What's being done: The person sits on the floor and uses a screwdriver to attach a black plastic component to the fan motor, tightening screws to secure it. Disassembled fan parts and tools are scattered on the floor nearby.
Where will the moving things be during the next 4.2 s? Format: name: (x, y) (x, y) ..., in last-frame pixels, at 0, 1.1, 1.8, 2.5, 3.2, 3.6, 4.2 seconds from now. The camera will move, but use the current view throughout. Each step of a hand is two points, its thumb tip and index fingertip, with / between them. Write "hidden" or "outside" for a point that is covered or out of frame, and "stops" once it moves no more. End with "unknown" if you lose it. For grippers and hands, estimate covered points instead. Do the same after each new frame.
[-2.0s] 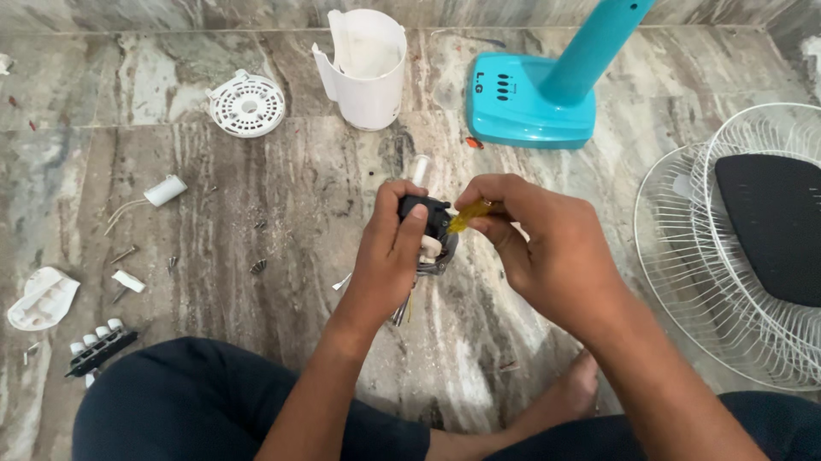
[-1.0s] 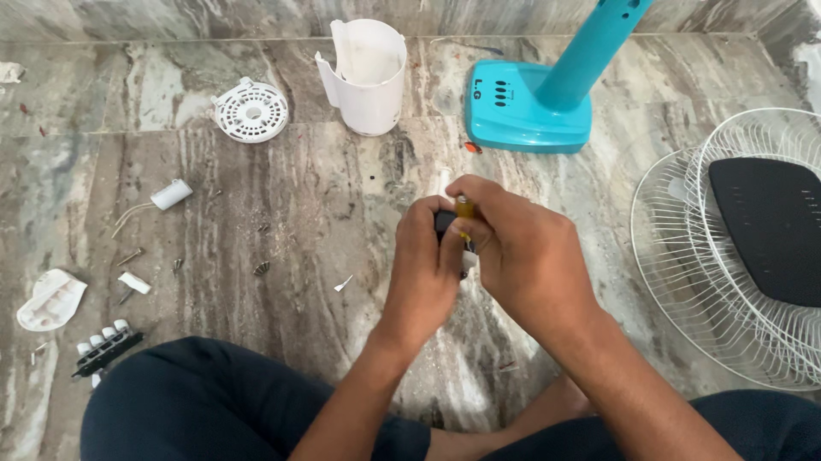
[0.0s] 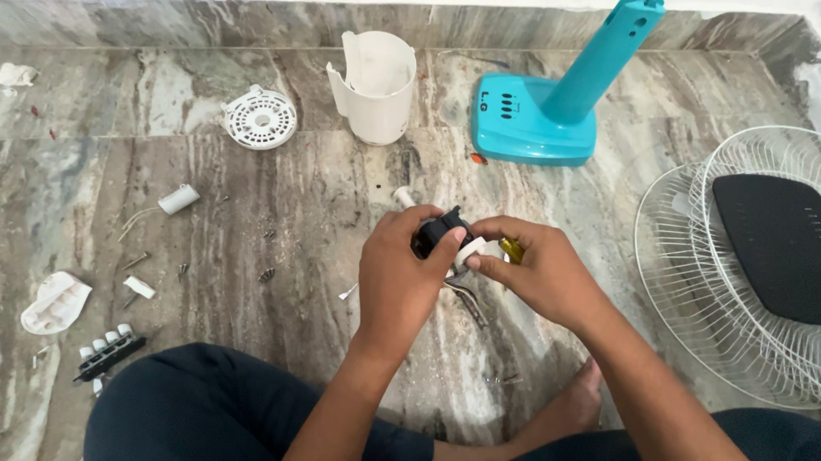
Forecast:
yellow screwdriver: (511, 248) (543, 223) (542, 226) (541, 229) (502, 257) (499, 264) (496, 270)
left hand: (356, 190)/(351, 172) (340, 185)/(330, 158) (329, 179)/(322, 169) (302, 231)/(316, 198) (349, 182)/(349, 168) (315, 198)/(325, 176) (321, 189)/(321, 167)
right hand: (597, 177)/(612, 150) (640, 179)/(630, 166) (594, 228)/(591, 241) (613, 171)/(618, 176) (614, 255)/(598, 221) (600, 233)/(589, 218) (604, 247)/(597, 225)

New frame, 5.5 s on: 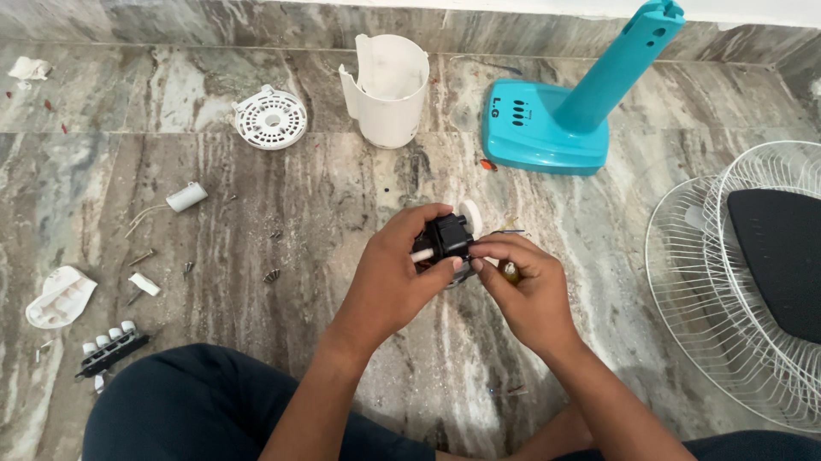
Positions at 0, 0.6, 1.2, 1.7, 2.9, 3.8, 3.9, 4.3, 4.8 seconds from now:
yellow screwdriver: (509, 270) (510, 264) (507, 261) (565, 225) (536, 236) (522, 235) (521, 232) (510, 233) (508, 232)
left hand: (341, 192)/(343, 195) (336, 191)/(338, 170) (314, 202)/(323, 182) (330, 200)/(331, 185) (318, 207)/(329, 175) (319, 202)/(337, 166) (323, 197)/(338, 162) (320, 198)/(328, 163) (321, 201)/(326, 179)
right hand: (595, 228)/(606, 219) (628, 243)/(618, 215) (614, 238)/(611, 213) (626, 156)/(641, 155) (595, 184)/(615, 170) (647, 220)/(642, 207) (642, 206)/(642, 191) (653, 197)/(645, 177) (625, 184)/(636, 170)

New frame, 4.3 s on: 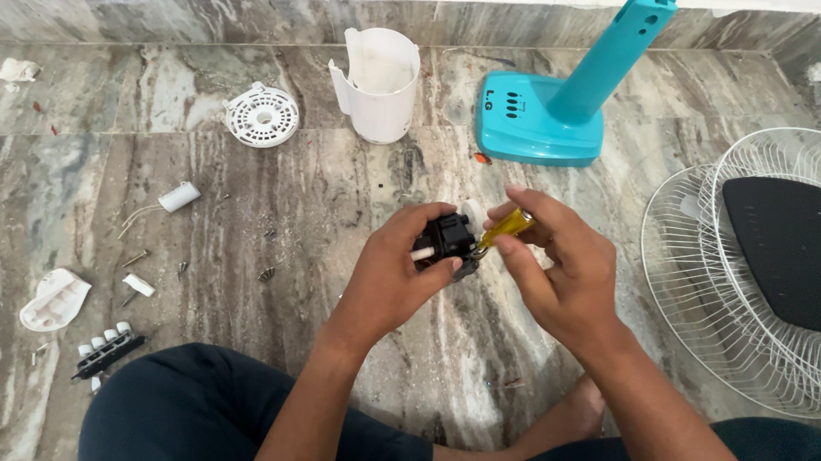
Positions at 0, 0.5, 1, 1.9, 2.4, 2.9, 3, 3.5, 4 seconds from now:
left hand: (310, 196)/(317, 160) (311, 198)/(314, 176) (311, 200)/(319, 173) (307, 200)/(318, 172) (313, 193)/(314, 158) (318, 188)/(329, 165) (314, 190)/(322, 159) (305, 213)/(324, 183) (323, 188)/(323, 164)
right hand: (648, 189)/(639, 169) (619, 176)/(629, 162) (614, 180)/(641, 169) (652, 183)/(657, 167) (685, 193)/(674, 181) (666, 187)/(664, 180) (648, 180)/(666, 166) (658, 175)/(671, 155) (662, 181)/(677, 165)

